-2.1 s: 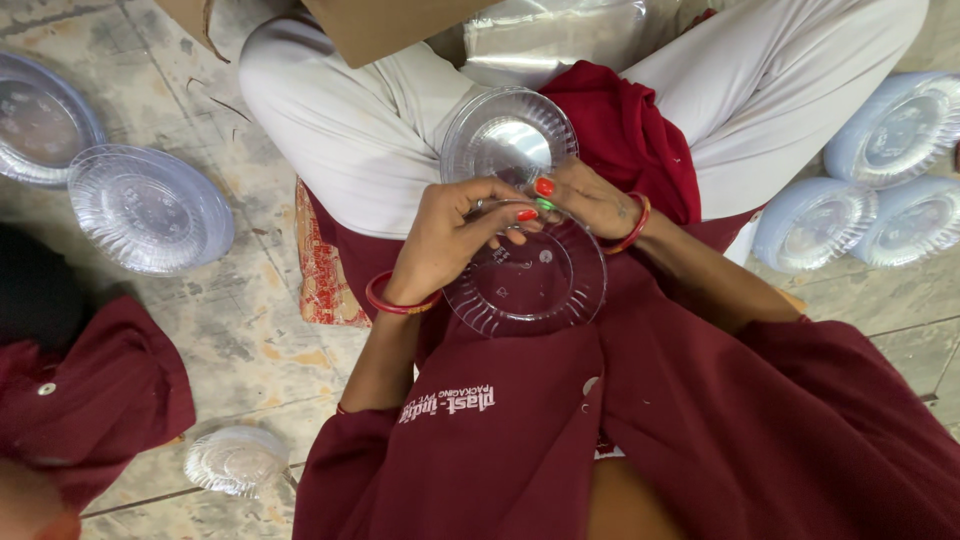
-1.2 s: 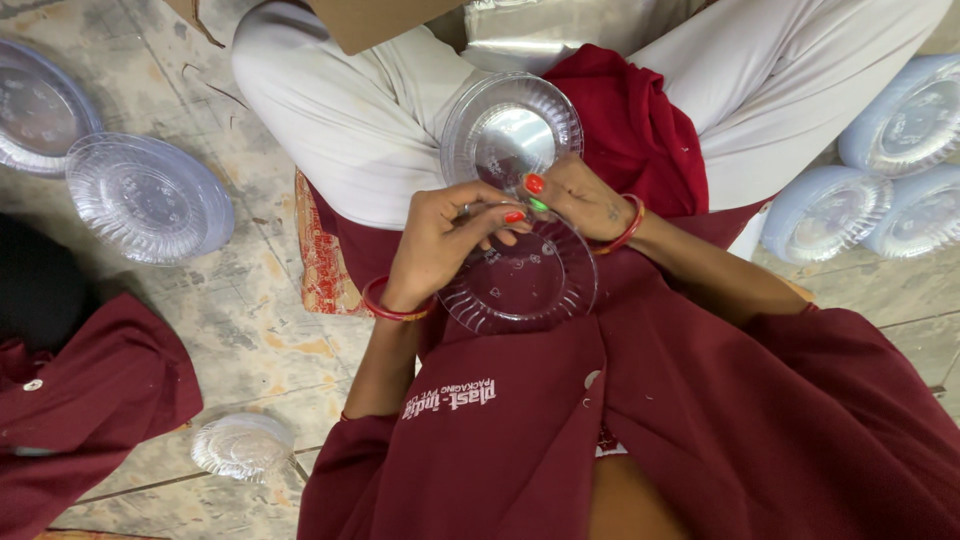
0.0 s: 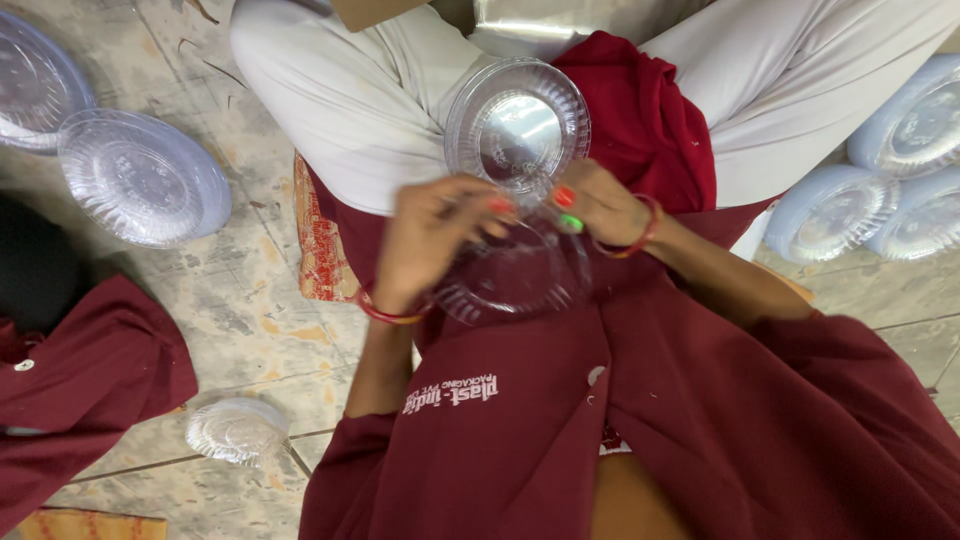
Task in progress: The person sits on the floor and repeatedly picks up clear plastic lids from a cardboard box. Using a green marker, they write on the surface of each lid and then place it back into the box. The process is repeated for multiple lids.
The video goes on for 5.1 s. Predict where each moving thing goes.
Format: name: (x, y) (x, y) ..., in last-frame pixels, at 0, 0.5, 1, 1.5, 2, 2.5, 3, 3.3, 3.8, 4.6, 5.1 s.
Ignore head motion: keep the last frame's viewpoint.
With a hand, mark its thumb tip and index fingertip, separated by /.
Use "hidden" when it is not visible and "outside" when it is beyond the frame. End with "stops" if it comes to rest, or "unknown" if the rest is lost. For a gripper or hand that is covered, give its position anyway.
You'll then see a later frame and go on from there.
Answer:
clear plastic lid: (510, 258) (499, 263) (511, 265) (494, 265) (507, 267) (485, 265) (498, 271) (504, 269) (476, 269) (492, 278) (478, 276)
green hand tool: (570, 224) (519, 184) (538, 212) (522, 193) (537, 214) (509, 193) (517, 212) (529, 222) (522, 199) (517, 227) (522, 198)
left hand: (483, 197)/(496, 192) (481, 200)/(493, 195) (498, 214)/(511, 209) (470, 206)/(480, 200) (473, 210)/(485, 206) (458, 209)/(469, 202) (477, 217)/(489, 213) (483, 223)/(496, 217) (437, 214)/(448, 206) (465, 230)/(477, 224) (435, 222)/(446, 214)
right hand: (560, 196)/(579, 227) (519, 162)/(546, 197) (529, 186)/(550, 219) (518, 169)/(543, 208) (536, 193)/(560, 217) (506, 170)/(531, 206) (506, 186)/(532, 222) (521, 197)/(543, 227) (520, 176)/(542, 210) (508, 203)/(537, 228) (518, 177)/(546, 209)

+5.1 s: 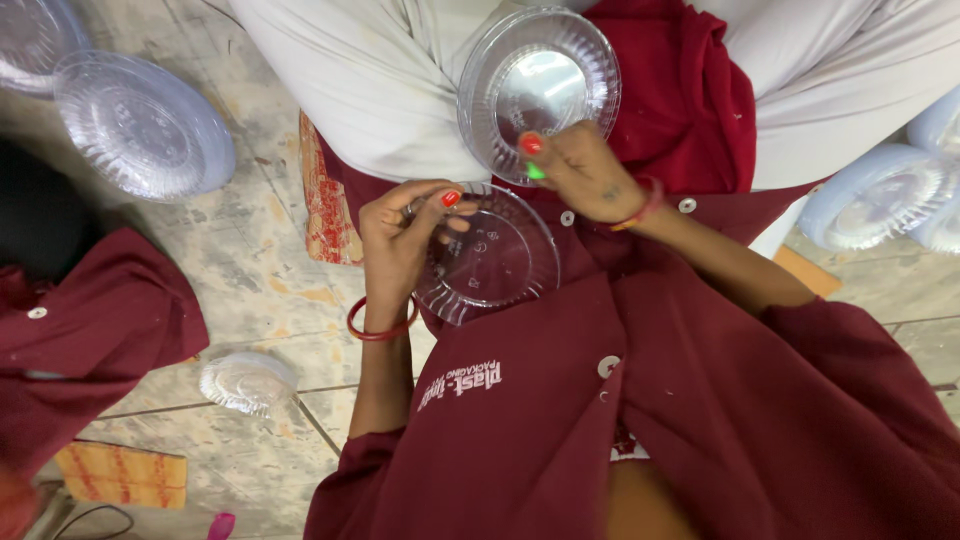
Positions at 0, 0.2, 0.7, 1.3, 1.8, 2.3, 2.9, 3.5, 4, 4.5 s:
clear plastic lid: (483, 253) (485, 258) (465, 254) (491, 258) (475, 258) (478, 255) (489, 262) (471, 262) (496, 246) (523, 259)
green hand tool: (535, 171) (510, 189) (560, 244) (498, 189) (563, 195) (523, 209) (512, 200) (568, 230) (571, 191) (555, 192)
left hand: (440, 194)/(451, 185) (442, 199)/(454, 190) (427, 198)/(436, 189) (454, 198)/(467, 191) (429, 201)/(439, 191) (434, 203)/(442, 193) (446, 208)/(457, 200) (424, 213)/(431, 201) (456, 197)/(450, 169) (498, 192)/(506, 173)
right hand: (531, 148)/(560, 184) (509, 162)/(548, 194) (552, 205)/(573, 232) (487, 165)/(524, 198) (543, 169)/(575, 205) (509, 184)/(550, 209) (506, 178)/(530, 207) (554, 202)/(578, 228) (542, 212)/(545, 201) (579, 208)/(542, 206)

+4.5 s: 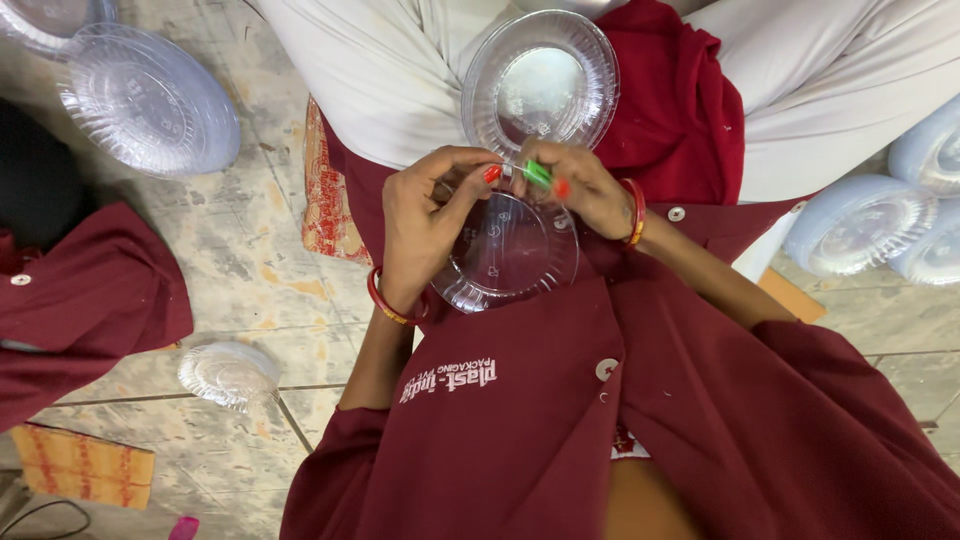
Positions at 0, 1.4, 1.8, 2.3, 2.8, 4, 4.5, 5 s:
green hand tool: (537, 175) (558, 183) (564, 184) (568, 179) (565, 182) (566, 192) (576, 201) (577, 193)
left hand: (482, 173)/(491, 155) (499, 169)/(512, 156) (506, 172)/(517, 158) (488, 169)/(498, 155) (495, 171)/(505, 158) (490, 176)/(499, 162) (497, 178)/(506, 164) (481, 176)/(491, 161)
right hand: (557, 189)/(525, 192) (601, 277)/(559, 208) (591, 281)/(560, 203) (578, 270)/(579, 198) (578, 274)/(545, 202) (578, 272)/(580, 206) (585, 276)/(546, 216) (572, 270)/(586, 211)

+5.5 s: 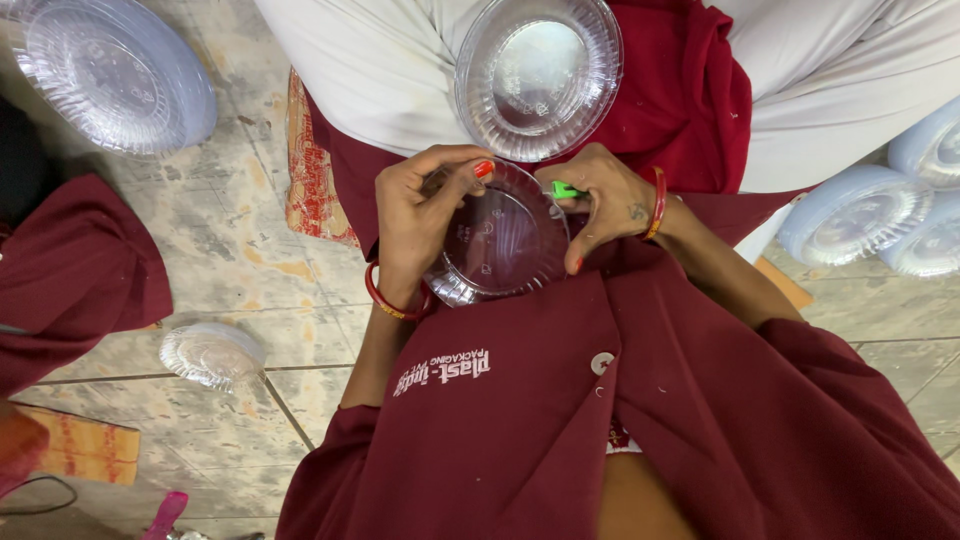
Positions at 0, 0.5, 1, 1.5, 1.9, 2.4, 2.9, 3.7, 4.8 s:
clear plastic lid: (492, 233) (487, 228) (491, 231) (485, 229) (488, 232) (508, 218) (524, 228) (534, 234) (517, 233)
green hand tool: (566, 191) (573, 211) (565, 194) (559, 190) (566, 205) (590, 160) (568, 156) (582, 185) (565, 164)
left hand: (473, 165)/(483, 149) (466, 160)/(473, 145) (468, 166)/(477, 150) (462, 163)/(468, 149) (461, 166)/(467, 152) (463, 150)/(449, 121) (517, 146)/(523, 137) (537, 170)/(540, 160) (504, 158)/(511, 140)
right hand: (566, 276)/(564, 205) (559, 269)/(576, 219) (563, 273)/(557, 209) (555, 266)/(579, 204) (556, 267)/(578, 218) (572, 181)/(578, 182) (579, 134)/(559, 162) (584, 163)/(600, 198) (566, 134)/(578, 180)

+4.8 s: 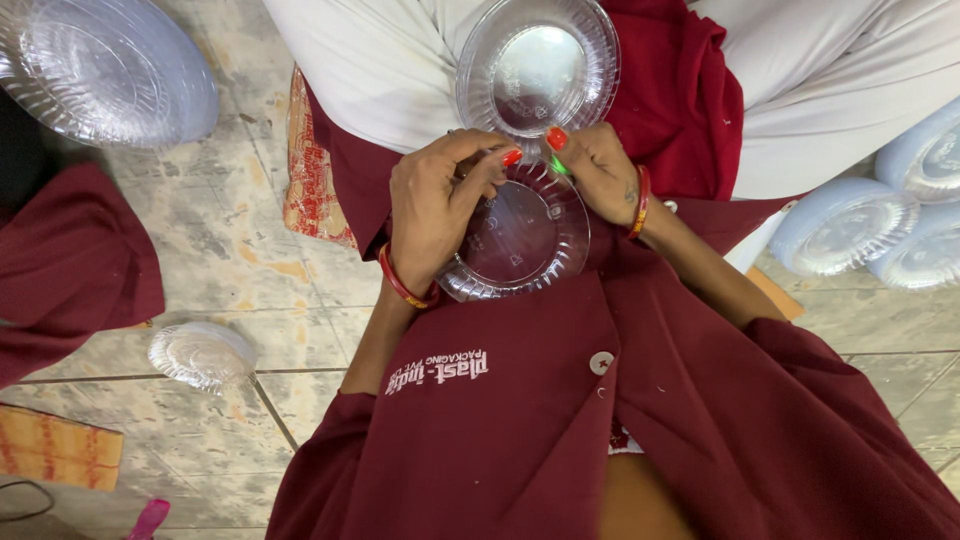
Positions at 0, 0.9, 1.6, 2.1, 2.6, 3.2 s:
clear plastic lid: (510, 229) (500, 230) (501, 231) (484, 226) (494, 233) (500, 232)
green hand tool: (558, 165) (537, 170) (535, 169) (565, 213) (534, 175) (537, 168)
left hand: (498, 155)/(505, 138) (480, 155)/(488, 146) (482, 159)/(489, 149) (456, 155)/(467, 146) (471, 158)/(478, 149) (470, 155)/(476, 147)
right hand: (559, 135)/(571, 182) (538, 137)/(556, 185) (536, 135)/(553, 185) (559, 177)/(573, 210) (531, 147)/(556, 190) (539, 139)/(559, 181)

